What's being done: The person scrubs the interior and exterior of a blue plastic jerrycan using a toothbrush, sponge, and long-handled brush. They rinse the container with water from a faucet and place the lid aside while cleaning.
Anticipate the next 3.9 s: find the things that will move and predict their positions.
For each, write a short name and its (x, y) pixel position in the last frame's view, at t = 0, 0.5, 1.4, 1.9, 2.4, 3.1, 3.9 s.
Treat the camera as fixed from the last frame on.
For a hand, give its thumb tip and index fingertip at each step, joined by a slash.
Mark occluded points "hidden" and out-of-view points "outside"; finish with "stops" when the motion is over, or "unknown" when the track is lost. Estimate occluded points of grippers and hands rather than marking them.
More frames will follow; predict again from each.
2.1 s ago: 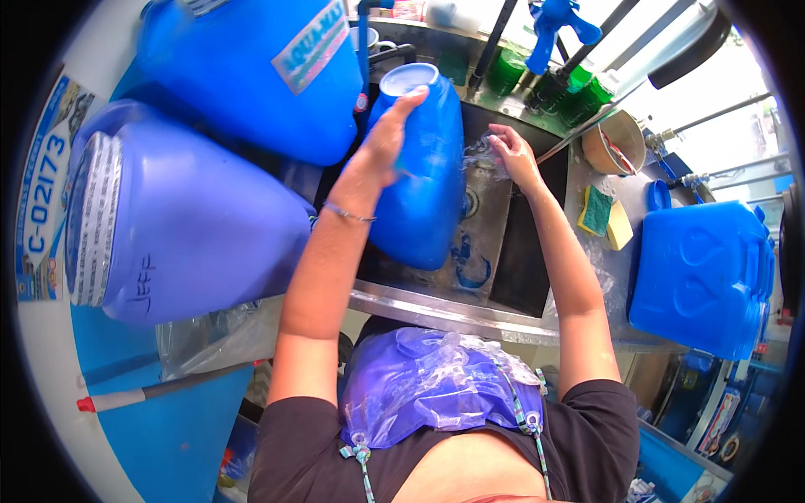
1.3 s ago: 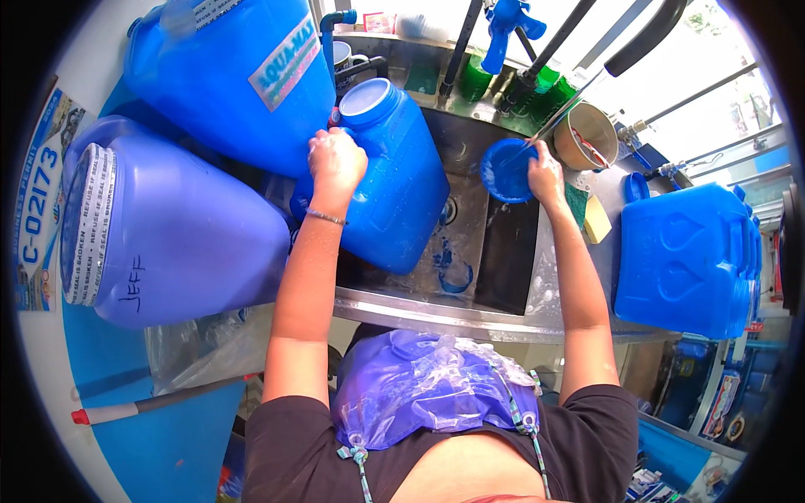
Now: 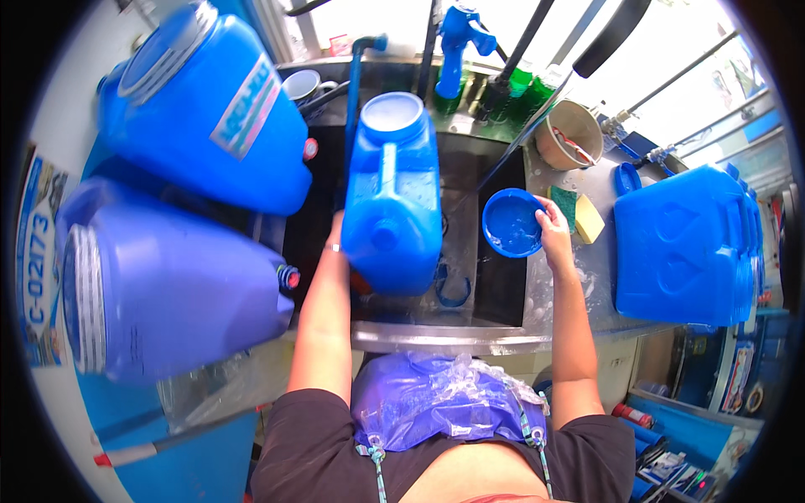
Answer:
round blue screw lid: (513, 223) (539, 258) (514, 223) (475, 191) (467, 175) (470, 176) (462, 168)
fluffy green scrubber: hidden hidden (492, 194) (498, 203) (485, 171) (479, 166) (498, 193)
left hand: (346, 203)/(350, 212) (372, 237)/(369, 251) (479, 230)/(467, 206) (452, 170)/(498, 174) (447, 152)/(480, 154) (456, 147)/(478, 151) (440, 174)/(447, 162)
right hand: (536, 212)/(531, 198) (559, 257)/(561, 244) (537, 222)/(539, 204) (511, 170)/(500, 156) (498, 186)/(484, 148) (481, 187)/(480, 165) (492, 159)/(487, 144)

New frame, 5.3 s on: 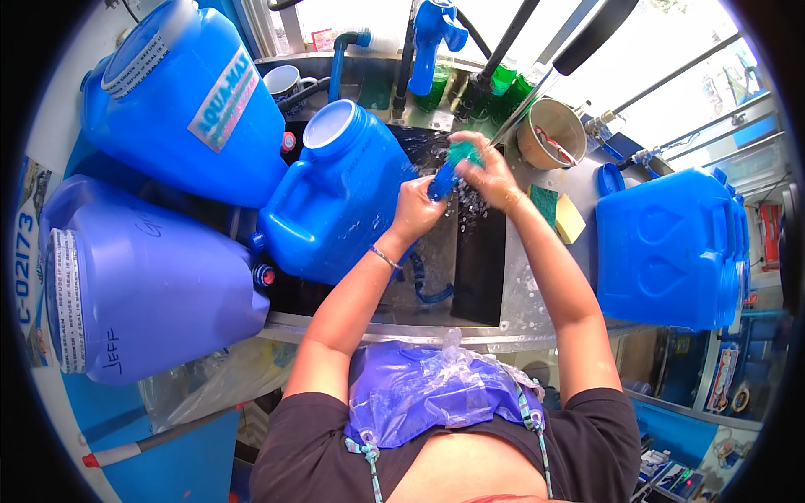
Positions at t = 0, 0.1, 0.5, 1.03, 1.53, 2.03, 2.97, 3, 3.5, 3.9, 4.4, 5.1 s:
round blue screw lid: (444, 179) (450, 178) (435, 191) (445, 176) (438, 182) (450, 177) (451, 176) (451, 175) (440, 188) (445, 182) (457, 164) (480, 151)
fluffy green scrubber: (463, 155) (472, 149) (446, 182) (464, 146) (449, 164) (479, 168) (477, 179) (479, 178) (445, 178) (465, 152) (449, 205) (444, 229)
left hand: (442, 196)/(444, 189) (446, 196)/(446, 191) (446, 198)/(443, 193) (448, 195)/(445, 185) (444, 197)/(439, 189) (449, 199)/(443, 177) (450, 210)/(444, 201) (452, 211)/(446, 200) (447, 201)/(445, 192) (443, 203)/(440, 193) (455, 191)/(452, 182) (477, 168)/(475, 153)
right hand: (458, 169)/(453, 142) (463, 154)/(459, 142) (441, 187)/(445, 167) (443, 163)/(444, 146) (440, 163)/(441, 149) (474, 140)/(462, 143) (485, 136)/(461, 139) (488, 134)/(463, 138) (435, 181)/(441, 164) (448, 153)/(447, 151) (470, 165)/(451, 165) (456, 184)/(431, 190)

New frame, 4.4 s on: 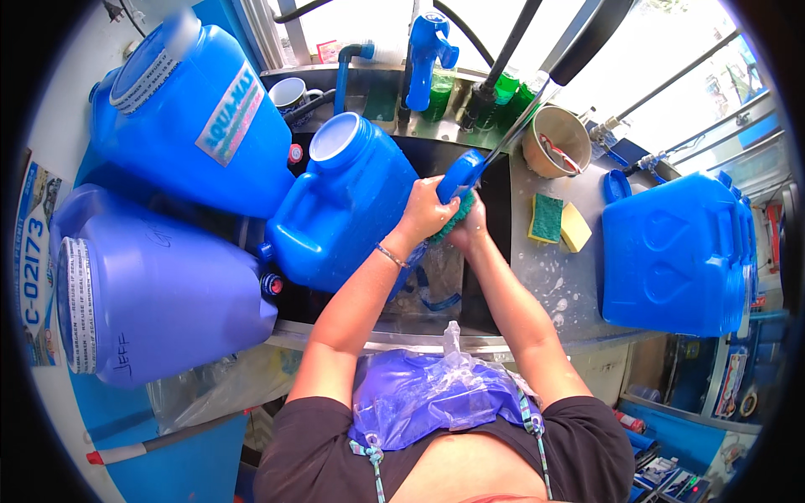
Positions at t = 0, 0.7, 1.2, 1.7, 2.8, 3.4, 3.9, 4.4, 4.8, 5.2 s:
blue plastic jerrycan: (342, 206) (342, 206) (342, 206) (342, 206) (342, 206) (342, 206) (358, 213) (413, 211) (420, 213) (432, 221)
round blue screw lid: (460, 175) (483, 161) (453, 195) (447, 197) (470, 215) (545, 176) (589, 188) stops
fluffy green scrubber: (454, 215) (450, 238) (468, 190) (483, 192) (487, 205) (581, 200) (602, 183) (491, 142) (461, 140) (476, 165)
white inner cap: (335, 137) (335, 137) (335, 137) (335, 137) (335, 137) (335, 137) (329, 136) (470, 161) (478, 168) (505, 213)
left hand: (459, 202)/(456, 192) (481, 178)/(480, 163) (453, 177)/(453, 178) (421, 179)/(425, 185) (454, 176)/(480, 185) (444, 170)/(439, 161) (315, 178)/(294, 178) (434, 189)/(410, 174) (441, 195)/(419, 177) (455, 217)/(436, 192)
right hand: (475, 175)/(456, 175) (462, 194)/(437, 200) (470, 187)/(484, 154) (483, 175)/(468, 178) (486, 227)/(490, 187) (568, 203)/(578, 186) (589, 189)/(615, 174) (517, 154)/(479, 139) (489, 147)/(450, 126) (487, 169)/(465, 167)

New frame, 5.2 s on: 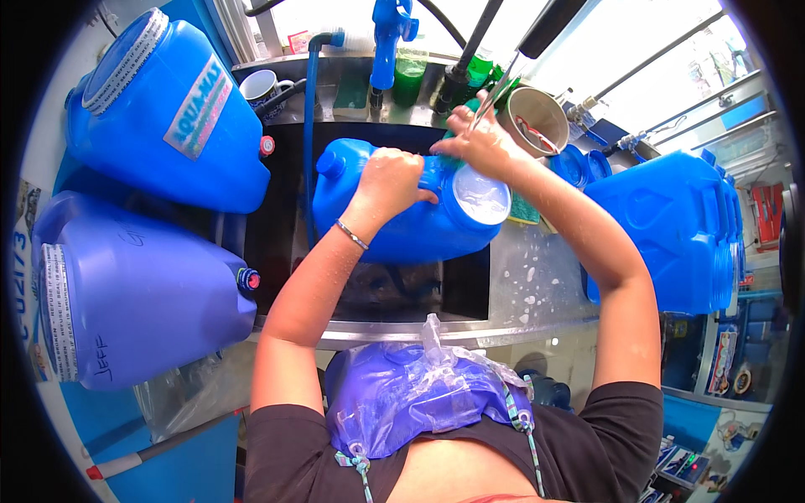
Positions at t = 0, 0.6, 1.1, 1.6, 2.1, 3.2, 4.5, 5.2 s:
blue plastic jerrycan: (409, 207) (403, 206) (399, 202) (399, 204) (387, 203) (399, 210) (345, 198) (347, 208)
fluffy green scrubber: (450, 148) (440, 148) (437, 132) (432, 135) (418, 152) (441, 149) (508, 233) (508, 233)
bottle of green dish soap: (409, 73) (409, 73) (409, 73) (409, 73) (409, 73) (409, 73) (409, 73) (374, 115)
white inner cap: (482, 195) (474, 179) (466, 160) (464, 164) hidden (469, 187) (324, 123) (321, 135)
left hand: (430, 202)/(410, 177) (424, 183)/(418, 159) (415, 170)/(423, 158) (409, 172)/(412, 150) (400, 166)/(391, 148) (410, 193)/(394, 167) (315, 174)/(298, 180) (326, 191)/(319, 201)
right hand: (462, 151)/(439, 151) (454, 139)/(427, 130) (457, 130)/(423, 114) (454, 143)/(417, 122) (439, 177)/(412, 144) (456, 159)/(429, 145) (453, 177)/(471, 136) (396, 113)/(371, 102)

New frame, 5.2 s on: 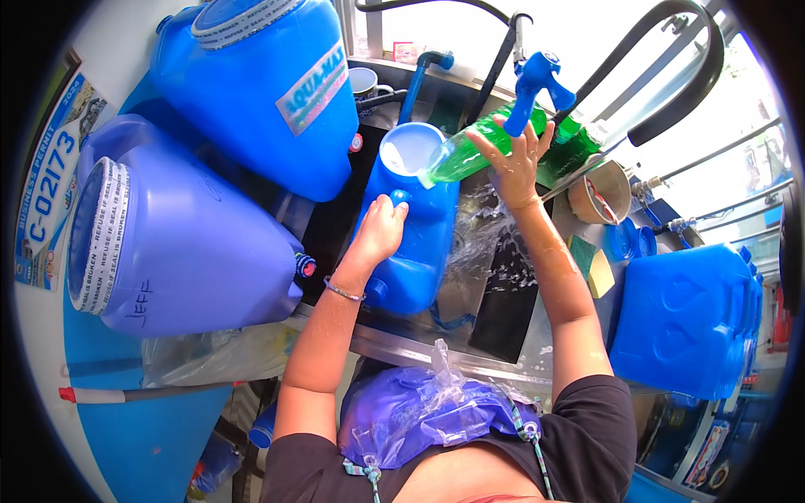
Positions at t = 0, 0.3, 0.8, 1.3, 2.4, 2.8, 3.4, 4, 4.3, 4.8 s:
blue plastic jerrycan: (410, 224) (418, 223) (415, 221) (416, 221) (419, 220) (431, 223) (429, 223) (427, 222) (424, 225) (417, 227)
bottle of green dish soap: (475, 148) (474, 152) (517, 125) (511, 117) stops
red toothbrush: (600, 202) (600, 202) (600, 202) hidden (484, 192) (445, 190) (471, 199) (467, 207) (477, 201) (471, 185)
white inner cap: (413, 150) (418, 145) (418, 148) (420, 148) (427, 146) (455, 154) (448, 152) (438, 150) (436, 155) (420, 159)
left hand: (403, 204)/(392, 211) (415, 197)/(400, 206) (413, 203)/(400, 210) (413, 203)/(399, 212) (412, 195)/(397, 203) (437, 209)/(421, 206) (428, 206)/(411, 207) (421, 204)/(404, 206) (413, 205)/(393, 205) (396, 213)/(378, 214)
right hand: (488, 150)/(471, 134) (494, 155)/(470, 138) (497, 131)/(519, 120) (588, 174)/(589, 175) (513, 218)/(494, 194) (497, 215)/(469, 192) (488, 224)/(478, 203) (483, 238)/(475, 217) (498, 221)/(489, 206) (475, 216)/(471, 199)

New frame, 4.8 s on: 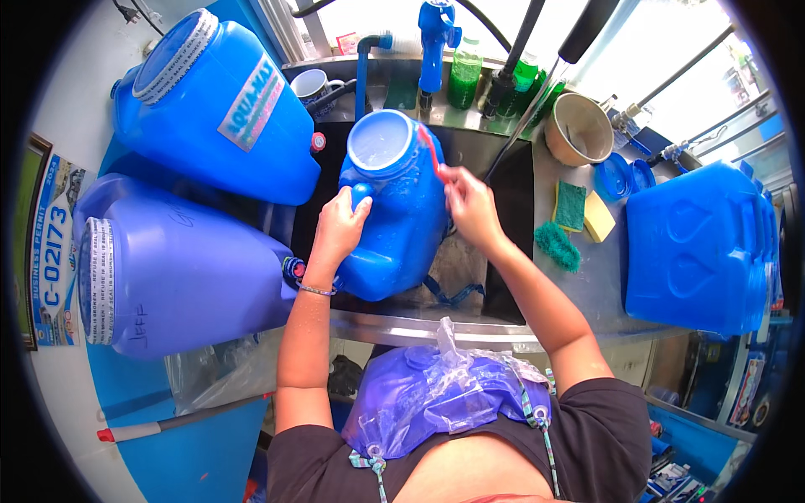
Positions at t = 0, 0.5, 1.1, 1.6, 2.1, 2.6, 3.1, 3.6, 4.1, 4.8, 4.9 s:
blue plastic jerrycan: (392, 207) (398, 209) (411, 233) (403, 220) (406, 204) (402, 205) (410, 204) (400, 208) (406, 205) (410, 216) (411, 216)
red toothbrush: (433, 153) (457, 152) (469, 210) (500, 168) (432, 168) (429, 198) (427, 159) (466, 132) (464, 140) (449, 101) (460, 88)
white inner cap: (380, 141) (405, 148) (473, 252) (454, 196) (426, 129) (411, 124) (429, 127) (410, 133) (424, 134) (443, 134) (447, 133)
left hand: (368, 198)/(353, 204) (379, 204)/(361, 204) (407, 247)/(399, 223) (399, 217)/(379, 202) (401, 174)/(377, 179) (392, 168)/(377, 177) (405, 173)/(388, 177) (387, 181)/(371, 188) (402, 182)/(385, 186) (411, 188)/(395, 183) (413, 189)/(397, 182)
right hand: (447, 184)/(439, 167) (473, 179)/(463, 162) (518, 206)/(490, 207) (526, 186)/(508, 175) (466, 197)/(449, 179) (466, 217)/(442, 197) (472, 186)/(448, 168) (486, 158)/(476, 144) (495, 152)/(482, 145) (459, 145)/(465, 138) (461, 127)/(468, 125)

